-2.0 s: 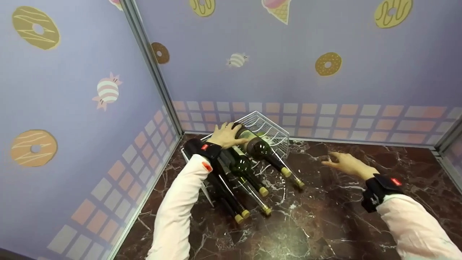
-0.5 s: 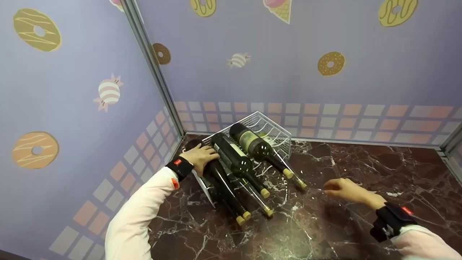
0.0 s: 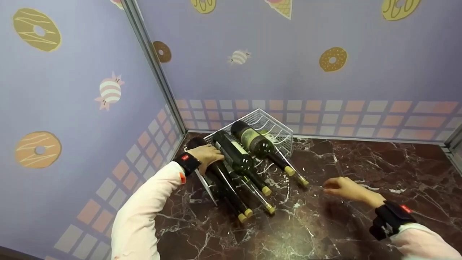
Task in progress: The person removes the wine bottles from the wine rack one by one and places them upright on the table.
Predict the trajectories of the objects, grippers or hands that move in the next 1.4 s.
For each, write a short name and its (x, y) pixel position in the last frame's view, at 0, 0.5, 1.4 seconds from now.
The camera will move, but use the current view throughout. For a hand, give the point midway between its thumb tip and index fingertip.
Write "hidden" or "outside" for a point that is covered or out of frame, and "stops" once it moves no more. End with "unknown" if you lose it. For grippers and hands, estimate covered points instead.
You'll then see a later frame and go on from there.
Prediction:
tall brown wine bottle: (217, 170) (217, 167) (245, 129)
left hand: (210, 166) (211, 165) (236, 124)

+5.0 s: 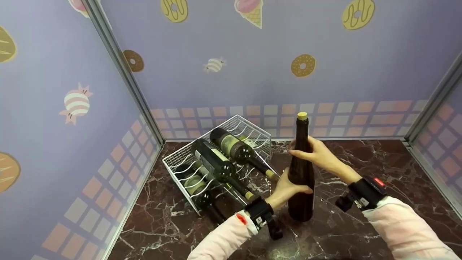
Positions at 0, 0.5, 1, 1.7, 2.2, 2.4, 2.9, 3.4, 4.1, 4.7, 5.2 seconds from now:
tall brown wine bottle: (301, 173) (301, 178) (307, 176) (318, 151) (314, 143) (314, 142) (312, 140) stops
left hand: (303, 178) (302, 182) (302, 179) (292, 188) (293, 190) (296, 190) (295, 190) (295, 192) (295, 194) (299, 194) (297, 183)
right hand: (289, 146) (292, 149) (300, 146) (315, 125) (312, 116) (312, 116) (311, 114) (311, 114) (323, 109) (295, 142) (286, 171)

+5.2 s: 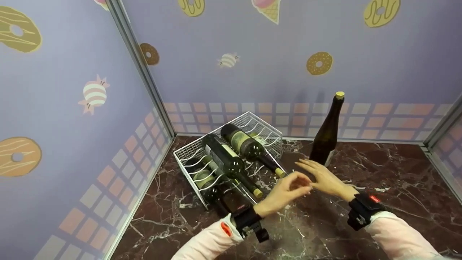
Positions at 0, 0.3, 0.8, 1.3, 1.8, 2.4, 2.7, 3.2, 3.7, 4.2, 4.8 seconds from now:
green wine bottle with gray label: (230, 162) (230, 162) (230, 162) (230, 163) (230, 163) (229, 156) (236, 147) (242, 137) (250, 153) (271, 172) (304, 188)
left hand: (307, 183) (284, 160) (232, 146) (225, 155) (226, 158) (225, 152) (231, 145) (241, 140) (251, 151) (272, 171) (303, 189)
right hand: (296, 170) (299, 180) (310, 185) (314, 189) (313, 190) (313, 189) (313, 188) (315, 187) (315, 185) (314, 183) (315, 178)

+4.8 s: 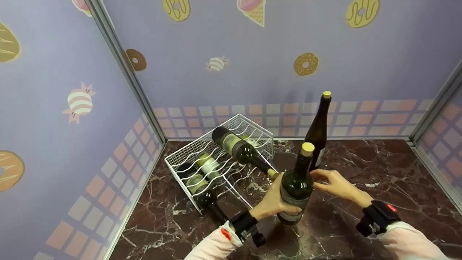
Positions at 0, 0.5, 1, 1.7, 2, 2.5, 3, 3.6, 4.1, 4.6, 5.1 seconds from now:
green wine bottle with gray label: (297, 188) (298, 186) (298, 185) (303, 190) (309, 188) (329, 174) (341, 153) (340, 143) stops
left hand: (295, 189) (299, 187) (299, 187) (304, 191) (303, 188) (292, 189) (284, 194) (280, 197) stops
right hand: (307, 177) (307, 162) (302, 155) (295, 162) (300, 160) (324, 143) (337, 124) (339, 116) (339, 115) (342, 114) (351, 105)

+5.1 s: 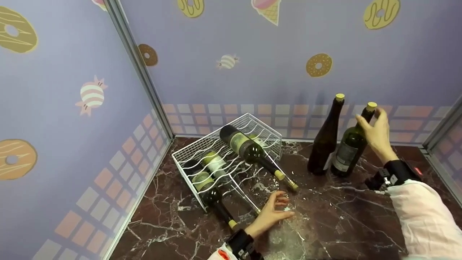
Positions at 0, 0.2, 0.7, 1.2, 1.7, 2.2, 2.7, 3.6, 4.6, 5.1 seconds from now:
dark wine bottle with olive label: (248, 149) (248, 149) (248, 149) (248, 149) (248, 149) (248, 149) (249, 149) (249, 146) (268, 132) (280, 157)
left hand: (287, 200) (287, 200) (286, 200) (267, 178) (241, 147) (237, 141) (247, 144) (248, 142) (265, 135) (280, 158)
right hand: (365, 109) (372, 103) (316, 146) (307, 179) (309, 185) (313, 188) stops

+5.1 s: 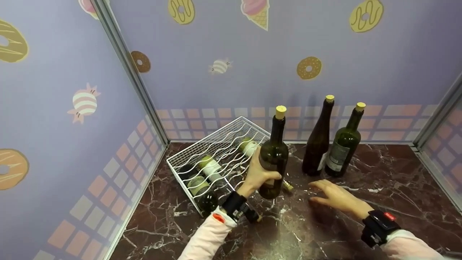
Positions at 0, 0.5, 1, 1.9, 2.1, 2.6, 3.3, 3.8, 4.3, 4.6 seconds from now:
dark wine bottle with olive label: (274, 159) (281, 171) (284, 176) (292, 182) (294, 183) (308, 184) (352, 165) (366, 156) (370, 150) (369, 148)
left hand: (274, 159) (281, 169) (284, 175) (292, 183) (295, 183) (300, 185) (288, 185) (279, 184) (278, 188) (278, 189)
right hand: (308, 189) (308, 178) (298, 157) (285, 154) (288, 154) (303, 153) (350, 134) (365, 127) (369, 123) (369, 120)

